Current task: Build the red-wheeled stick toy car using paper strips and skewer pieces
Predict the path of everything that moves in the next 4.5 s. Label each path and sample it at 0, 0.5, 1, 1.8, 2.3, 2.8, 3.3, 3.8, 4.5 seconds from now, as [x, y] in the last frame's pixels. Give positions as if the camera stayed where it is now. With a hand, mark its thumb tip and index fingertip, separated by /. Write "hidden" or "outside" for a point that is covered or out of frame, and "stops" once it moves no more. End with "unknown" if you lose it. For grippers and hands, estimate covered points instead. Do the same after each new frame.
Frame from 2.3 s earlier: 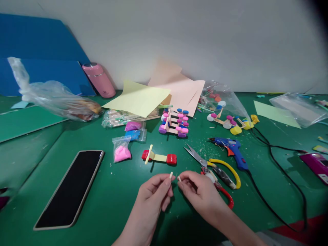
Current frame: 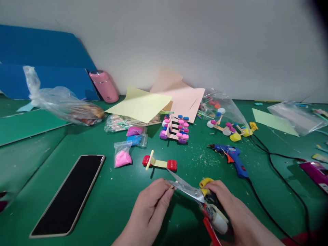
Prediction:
red and yellow handled scissors: [207, 205] [210, 210] [210, 210] [219, 185] stops
long wooden skewer: [166, 192] [167, 194] [170, 197] [174, 205] [171, 217] [171, 217] [171, 217] [171, 218] [180, 220]
short skewer piece: [174, 189] [175, 192] [181, 195] [187, 188] [182, 185] [182, 183] [182, 183] [183, 184] [188, 189]
left hand: [173, 192]/[176, 206] [174, 195]/[179, 207] [178, 196]/[184, 205] [188, 188]/[188, 201] [184, 186]/[186, 205] [184, 187]/[185, 203] [185, 186]/[184, 204] [186, 187]/[185, 205] [169, 183]/[165, 196]
right hand: [215, 233]/[202, 189] [215, 235]/[201, 195] [203, 221]/[204, 208] [187, 189]/[184, 194] [182, 180]/[181, 189] [182, 183]/[180, 192] [182, 183]/[181, 194] [181, 182]/[181, 192] [186, 178]/[191, 189]

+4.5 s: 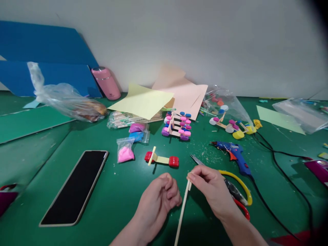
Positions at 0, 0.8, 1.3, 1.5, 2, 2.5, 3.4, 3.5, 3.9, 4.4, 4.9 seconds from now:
long wooden skewer: [182, 213] [182, 213] [179, 209] [179, 208] [176, 207] stops
short skewer piece: [190, 184] [189, 188] [186, 183] [186, 181] [187, 178] [187, 178] [187, 180] [185, 178] stops
left hand: [171, 178]/[167, 190] [177, 177]/[179, 188] [181, 176]/[180, 190] [182, 176]/[185, 191] [182, 175]/[188, 189] [183, 175]/[187, 194] [183, 174]/[189, 188] [181, 173]/[187, 186] [179, 172]/[187, 183] [181, 173]/[188, 184] [184, 177]/[187, 196]
right hand: [188, 174]/[193, 184] [186, 178]/[190, 188] [183, 180]/[185, 187] [184, 178]/[185, 186] [188, 177]/[185, 167] [188, 181]/[182, 185] [198, 173]/[196, 178] [200, 174]/[196, 179] [191, 180]/[187, 183] [201, 172]/[202, 172] [189, 179]/[185, 183]

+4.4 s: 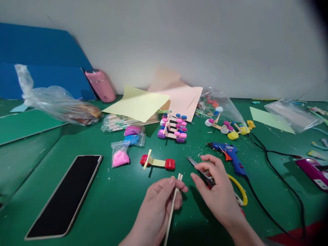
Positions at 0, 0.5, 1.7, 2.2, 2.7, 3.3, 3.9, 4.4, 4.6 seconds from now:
short skewer piece: [181, 180] [181, 181] [182, 187] [178, 179] [178, 179] [180, 183] stops
left hand: [177, 177]/[184, 187] [179, 180]/[182, 200] [179, 182]/[179, 189] [180, 184]/[183, 190] [182, 184]/[184, 196] [180, 186]/[186, 191] [181, 187]/[185, 192] [181, 187]/[186, 191] [179, 187]/[183, 189]
right hand: [197, 174]/[197, 175] [185, 183]/[180, 187] [182, 175]/[183, 185] [178, 180]/[177, 186] [178, 180]/[178, 187] [178, 173]/[181, 184] stops

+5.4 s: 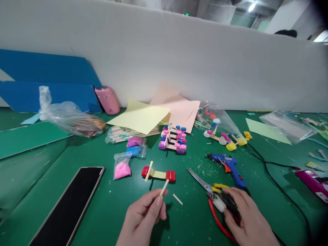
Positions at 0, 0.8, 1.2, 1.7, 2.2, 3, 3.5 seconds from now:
red and yellow handled scissors: [215, 195] [210, 208] [199, 215] [196, 217] [199, 220] stops
long wooden skewer: [158, 202] [159, 196] [162, 200] [165, 199] [170, 201] stops
left hand: [164, 197]/[168, 196] [168, 190]/[170, 193] [169, 197]/[175, 195] [171, 199]/[177, 202] [176, 203]/[184, 206] [176, 201]/[180, 208] [175, 199]/[179, 206]
right hand: [226, 208]/[221, 192] [212, 237]/[208, 196] [203, 245]/[199, 196] outside/[195, 197] [203, 235]/[194, 206] [200, 231]/[194, 209] [199, 231]/[193, 204]

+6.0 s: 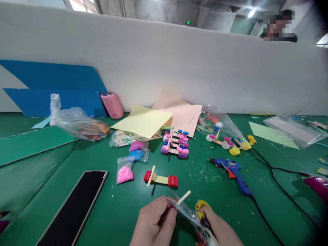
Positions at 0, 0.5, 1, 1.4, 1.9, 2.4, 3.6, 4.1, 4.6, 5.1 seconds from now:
long wooden skewer: [172, 208] [173, 212] [165, 215] [158, 221] [154, 228] [155, 232] [157, 230] [162, 227] [158, 230] [167, 230]
left hand: [178, 208]/[180, 220] [181, 212]/[180, 222] [168, 206]/[169, 220] [176, 212]/[177, 226] [171, 222]/[176, 231] [172, 226]/[177, 231] [171, 221]/[176, 226] [177, 223]/[181, 239] [171, 204]/[175, 211] [178, 204]/[180, 218]

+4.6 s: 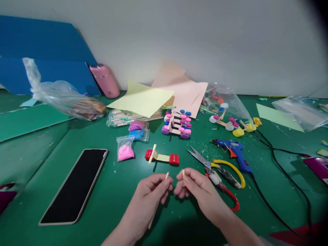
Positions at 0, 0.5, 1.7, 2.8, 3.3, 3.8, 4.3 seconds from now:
red and yellow handled scissors: [214, 172] [214, 172] [228, 184] [206, 207] [206, 208] [194, 209] [199, 217]
long wooden skewer: [158, 201] [168, 201] [174, 218] [164, 207] [163, 202] [151, 203] [153, 209]
short skewer piece: [184, 176] [179, 180] [179, 189] [172, 188] [173, 187] [163, 190] [163, 193]
left hand: [172, 179]/[175, 185] [179, 179]/[181, 191] [180, 187]/[182, 194] [173, 188]/[175, 189] [172, 187]/[177, 189] [162, 189]/[168, 192] [165, 195]/[170, 203]
right hand: [183, 175]/[176, 181] [182, 182]/[172, 177] [225, 199]/[221, 178] [210, 228]/[201, 191] [209, 227]/[199, 191] [196, 229]/[189, 195] [195, 227]/[193, 210]

